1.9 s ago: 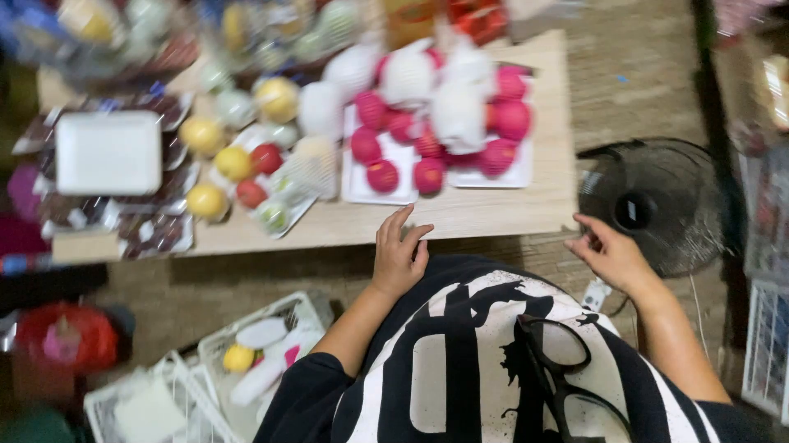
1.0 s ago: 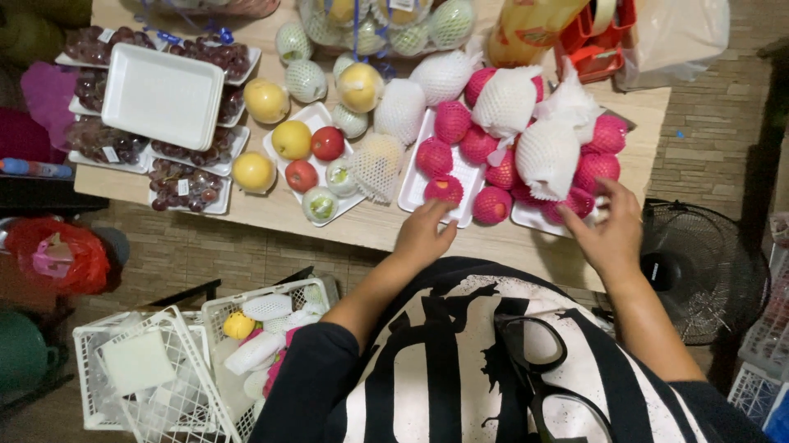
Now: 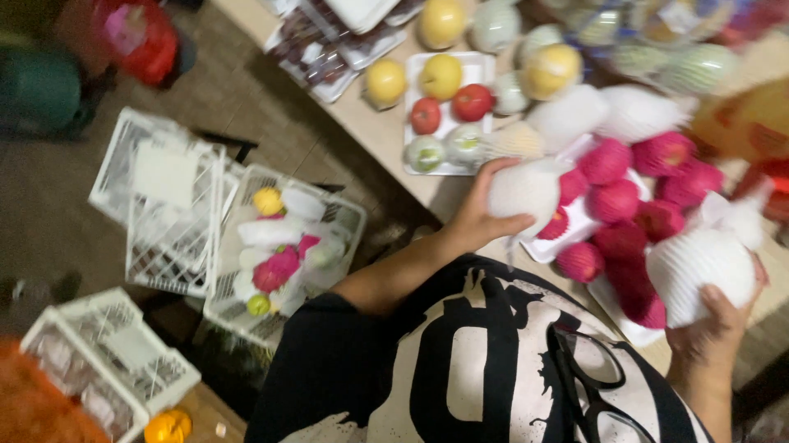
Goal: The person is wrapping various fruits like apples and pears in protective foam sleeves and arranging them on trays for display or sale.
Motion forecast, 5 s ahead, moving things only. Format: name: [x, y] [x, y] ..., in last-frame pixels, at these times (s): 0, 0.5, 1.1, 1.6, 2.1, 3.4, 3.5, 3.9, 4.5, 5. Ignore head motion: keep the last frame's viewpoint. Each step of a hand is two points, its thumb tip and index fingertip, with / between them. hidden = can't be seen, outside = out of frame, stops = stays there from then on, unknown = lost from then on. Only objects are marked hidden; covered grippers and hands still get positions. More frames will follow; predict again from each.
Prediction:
white foam-wrapped fruit: [524, 194] [304, 261] hidden hidden [286, 305] stops
white foam-wrapped fruit: [700, 273] [358, 226] [262, 191] [262, 191] [262, 191] [262, 191] [262, 191] [297, 204] [314, 214] [314, 214]
plastic-wrapped yellow pear: [386, 82] [386, 82] [386, 82] [389, 74] [297, 208] [321, 284] stops
plastic-wrapped yellow pear: [443, 22] [443, 22] [443, 22] [436, 7] [452, 11] [290, 265] [287, 264] [277, 261] stops
large plastic-wrapped yellow pear: [552, 71] [552, 71] [552, 71] [552, 71] [552, 71] [552, 71] [552, 71] [552, 71] [531, 67] [393, 141]
yellow pear in white foam net: [515, 144] [515, 144] [515, 144] [515, 144] [515, 144] [515, 144] [512, 148] [522, 159] [328, 239] [274, 241]
green guava in foam net: [496, 25] [496, 25] [496, 25] [510, 13] hidden [283, 244] [290, 245] hidden hidden hidden
left hand: [530, 220]/[515, 164] [293, 254]/[269, 271] [321, 175]/[292, 147] [378, 96]/[392, 59] [311, 214]/[283, 189] [289, 253]/[283, 229] [303, 264]/[302, 249] [316, 212]/[311, 197] [323, 224]/[312, 210] [310, 208]/[298, 200]
right hand: [708, 294]/[747, 254] [345, 228]/[354, 203] [399, 123]/[408, 97] [403, 12]/outside [426, 12]/[483, 7] [424, 142]/[434, 117] [451, 127]/[474, 92] [476, 168]/[502, 119] [506, 89]/[530, 36] [371, 166]/[411, 119]

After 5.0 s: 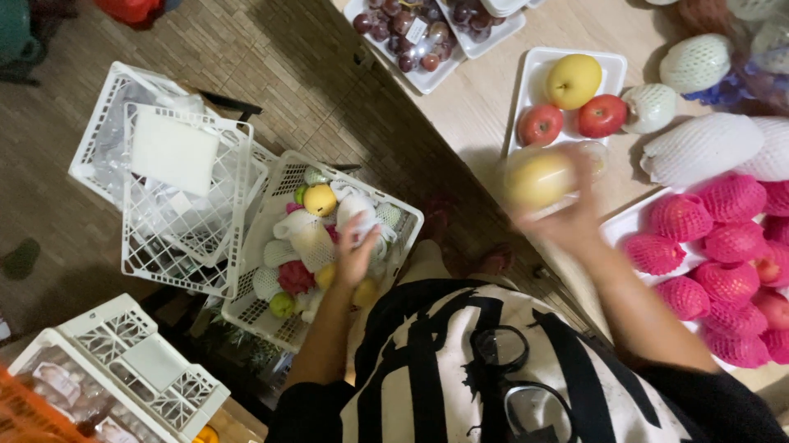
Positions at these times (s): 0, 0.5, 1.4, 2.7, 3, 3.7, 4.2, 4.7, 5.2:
large plastic-wrapped yellow pear: [540, 180] [357, 259] [346, 253] [336, 255] [339, 253] [332, 259] stops
oblong white foam-wrapped fruit: [700, 149] [704, 154] [400, 232] [385, 236] stops
green guava in foam net: [648, 108] [648, 108] [643, 118] [696, 158] stops
bare yellow pear: [573, 81] [573, 81] [573, 81] [577, 88] [562, 87] [555, 90] stops
left hand: [385, 227]/[366, 214] [374, 271]/[364, 241] [417, 241]/[398, 209] [372, 241]/[364, 226] [358, 260]/[349, 249] [328, 293]/[317, 276] [333, 304]/[321, 298] [354, 319]/[349, 313] [350, 316]/[345, 325]
right hand: [518, 212]/[572, 158] [652, 182]/[717, 127] [658, 97]/[697, 112] [567, 102]/[597, 68] [553, 109]/[569, 66] [594, 108]/[601, 91] [616, 162]/[611, 146] [513, 279]/[527, 276] [527, 238]/[535, 257]

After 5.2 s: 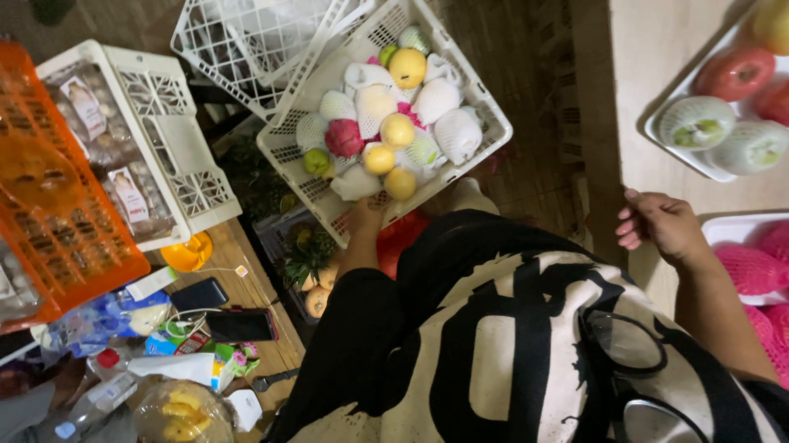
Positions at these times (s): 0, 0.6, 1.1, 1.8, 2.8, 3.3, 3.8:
large plastic-wrapped yellow pear: [397, 129] [397, 129] [397, 129] [402, 131] [541, 129] [666, 149] [685, 171]
left hand: [393, 195]/[378, 204] [397, 177]/[398, 174] [384, 160]/[392, 156] [406, 153]/[408, 113] [522, 121]/[541, 114] [676, 99]/[662, 155] [693, 233]/[727, 128]
right hand: [627, 192]/[620, 216] [626, 195]/[617, 216] [625, 197]/[615, 216] [627, 193]/[616, 216] [574, 189]/[629, 104] [631, 181]/[734, 117] [736, 199]/[763, 183]

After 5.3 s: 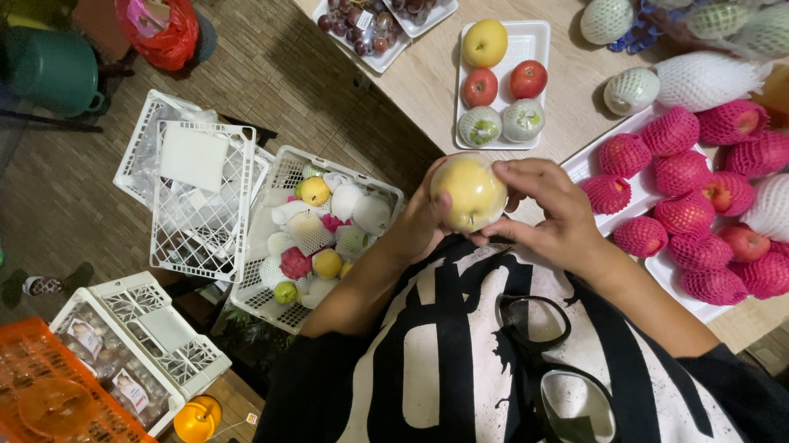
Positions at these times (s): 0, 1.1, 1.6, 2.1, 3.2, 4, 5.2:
large plastic-wrapped yellow pear: [469, 192] [532, 104] [526, 37] [529, 39] [603, 53] [590, 59] [465, 105]
left hand: [452, 184]/[461, 144] [474, 155]/[500, 158] [417, 153]/[428, 147] [443, 132]/[441, 131] [576, 82]/[579, 2] [554, 40]/outside [490, 118]/[456, 74]
right hand: [485, 227]/[498, 166] [510, 134]/[556, 68] [515, 51]/[531, 8] [579, 55]/[552, 68] [671, 32]/[599, 24] [646, 54]/[627, 23] [455, 134]/[474, 47]

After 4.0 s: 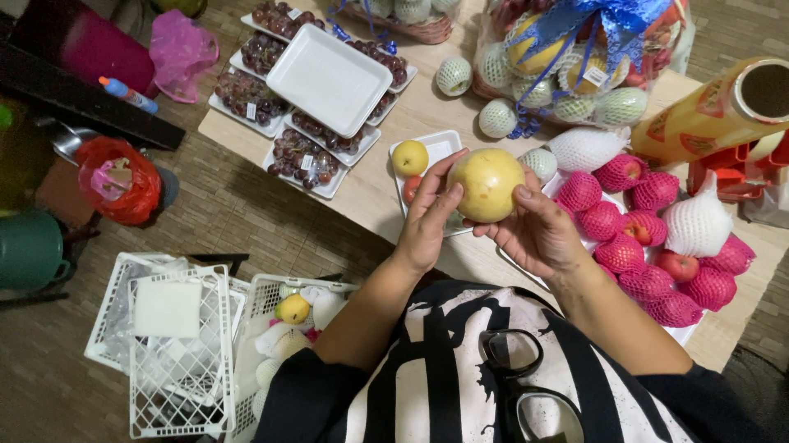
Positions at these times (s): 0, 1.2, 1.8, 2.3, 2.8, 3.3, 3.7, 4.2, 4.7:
plastic-wrapped yellow pear: [344, 388] [344, 388] [344, 388] [345, 384] [352, 368] [392, 276] [455, 137] [451, 149] [451, 149]
large plastic-wrapped yellow pear: [488, 185] [406, 226] [296, 421] [296, 424] [296, 424] [296, 424] [296, 424] [296, 424] hidden
left hand: [453, 186]/[457, 150] [428, 237]/[391, 203] [310, 417]/[273, 424] [347, 382]/[333, 389] [337, 367]/[345, 364] [364, 276]/[387, 263] [385, 265]/[395, 253] [379, 248]/[379, 235] [407, 164]/[390, 164]
right hand: [523, 187]/[502, 162] [403, 258]/[397, 191] [396, 286]/[377, 257] [391, 305]/[371, 281] [392, 313]/[375, 288] [377, 314]/[366, 254] [431, 154]/[451, 116] [463, 139]/[471, 127] [489, 187]/[479, 194]

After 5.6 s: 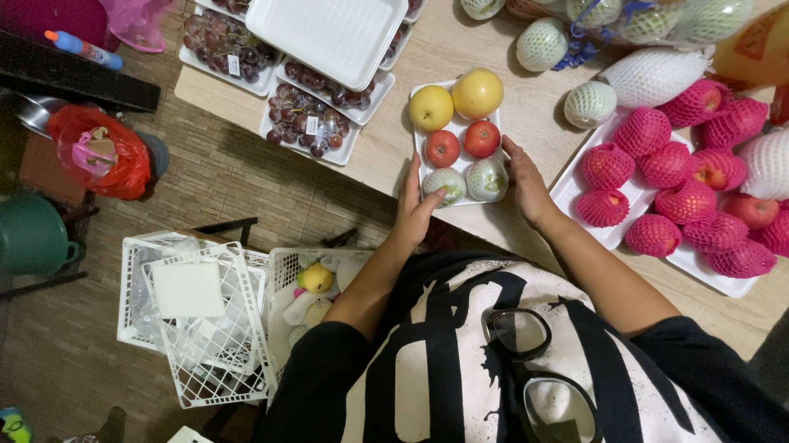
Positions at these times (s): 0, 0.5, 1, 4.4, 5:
left hand: [443, 193]/[414, 155] [461, 210]/[441, 166] [656, 308]/[688, 298] outside outside
right hand: [517, 147]/[501, 134] [563, 219]/[545, 201] [661, 381]/[629, 383] unknown

